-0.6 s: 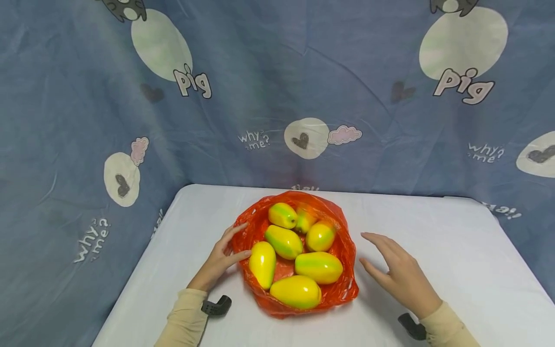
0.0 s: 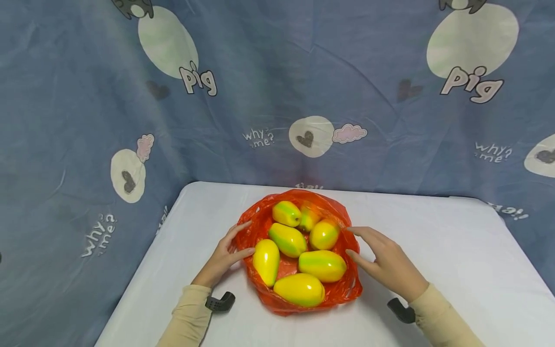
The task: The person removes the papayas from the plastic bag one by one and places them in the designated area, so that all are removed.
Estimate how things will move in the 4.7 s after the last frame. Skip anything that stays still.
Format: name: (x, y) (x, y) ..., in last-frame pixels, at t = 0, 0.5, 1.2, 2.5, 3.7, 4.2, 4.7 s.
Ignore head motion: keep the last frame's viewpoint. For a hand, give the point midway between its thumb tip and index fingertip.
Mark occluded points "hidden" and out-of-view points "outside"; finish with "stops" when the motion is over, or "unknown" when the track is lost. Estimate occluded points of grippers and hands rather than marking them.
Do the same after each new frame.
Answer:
right hand: (337, 241) (313, 226) (279, 213) (270, 210) stops

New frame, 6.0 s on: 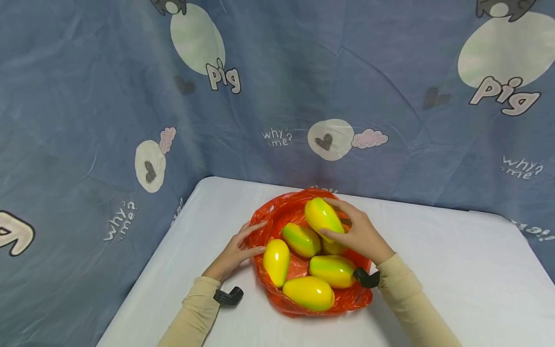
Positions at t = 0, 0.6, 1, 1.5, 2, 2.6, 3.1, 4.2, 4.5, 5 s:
yellow-green papaya: (323, 219) (352, 222) (364, 224) (379, 227) (386, 234) (391, 241) stops
right hand: (313, 215) (344, 217) (356, 219) (371, 222) (377, 228) (380, 233) (381, 232) (382, 231) (383, 231) (386, 229)

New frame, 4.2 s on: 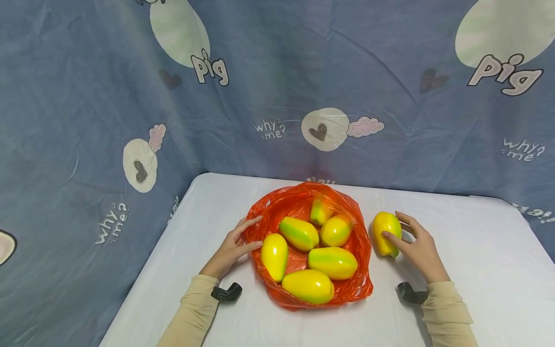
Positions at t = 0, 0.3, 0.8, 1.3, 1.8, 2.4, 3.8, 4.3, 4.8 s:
right hand: (380, 221) (381, 222) (384, 219) (389, 213) (374, 213) (350, 219) (300, 225) (293, 225) (285, 226)

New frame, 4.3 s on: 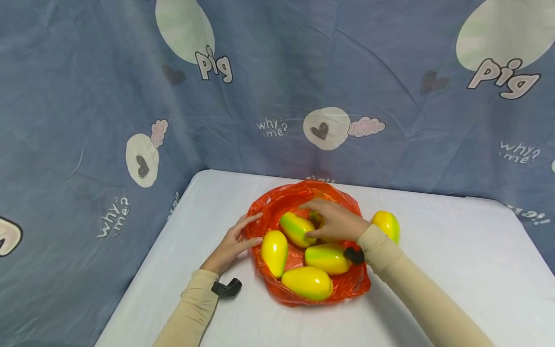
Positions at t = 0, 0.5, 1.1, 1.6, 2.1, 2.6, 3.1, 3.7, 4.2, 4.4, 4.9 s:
yellow-green papaya: (298, 229) (298, 229) (296, 230) (296, 229) (297, 227) (300, 223) (306, 218) (313, 212) (326, 208) (331, 208) (345, 208)
right hand: (293, 223) (286, 223) (281, 227) (282, 228) (283, 227) (287, 223) (294, 216) (302, 211) (316, 207) (323, 207) (336, 207)

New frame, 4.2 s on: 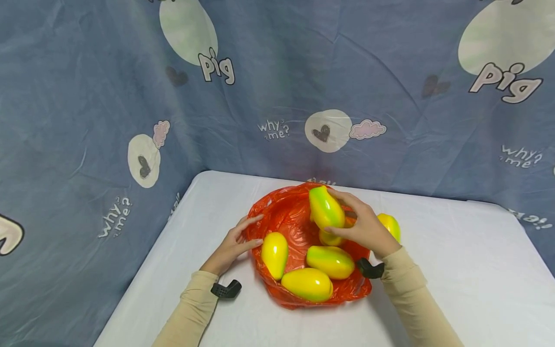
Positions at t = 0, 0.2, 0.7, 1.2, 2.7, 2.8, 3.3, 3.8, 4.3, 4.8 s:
yellow-green papaya: (327, 210) (332, 210) (346, 210) (363, 212) (412, 222) (414, 224) (419, 227) (417, 234) stops
right hand: (317, 209) (324, 209) (337, 209) (354, 211) (405, 221) (407, 222) (412, 224) (407, 230) (405, 233) (406, 235)

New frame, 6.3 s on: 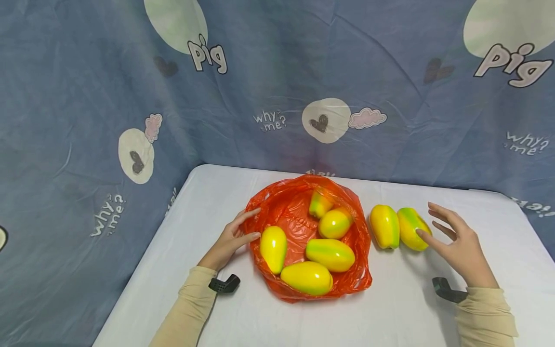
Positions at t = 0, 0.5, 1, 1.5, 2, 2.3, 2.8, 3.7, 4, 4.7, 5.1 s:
yellow-green papaya: (330, 255) (330, 255) (330, 255) (330, 255) (330, 255) (329, 254) (327, 253) (331, 252) (336, 247) (355, 232) (371, 226)
right hand: (412, 218) (384, 221) (349, 233) (327, 245) (315, 252) (312, 254) (312, 256) (317, 252) (323, 247) (343, 232) (359, 226)

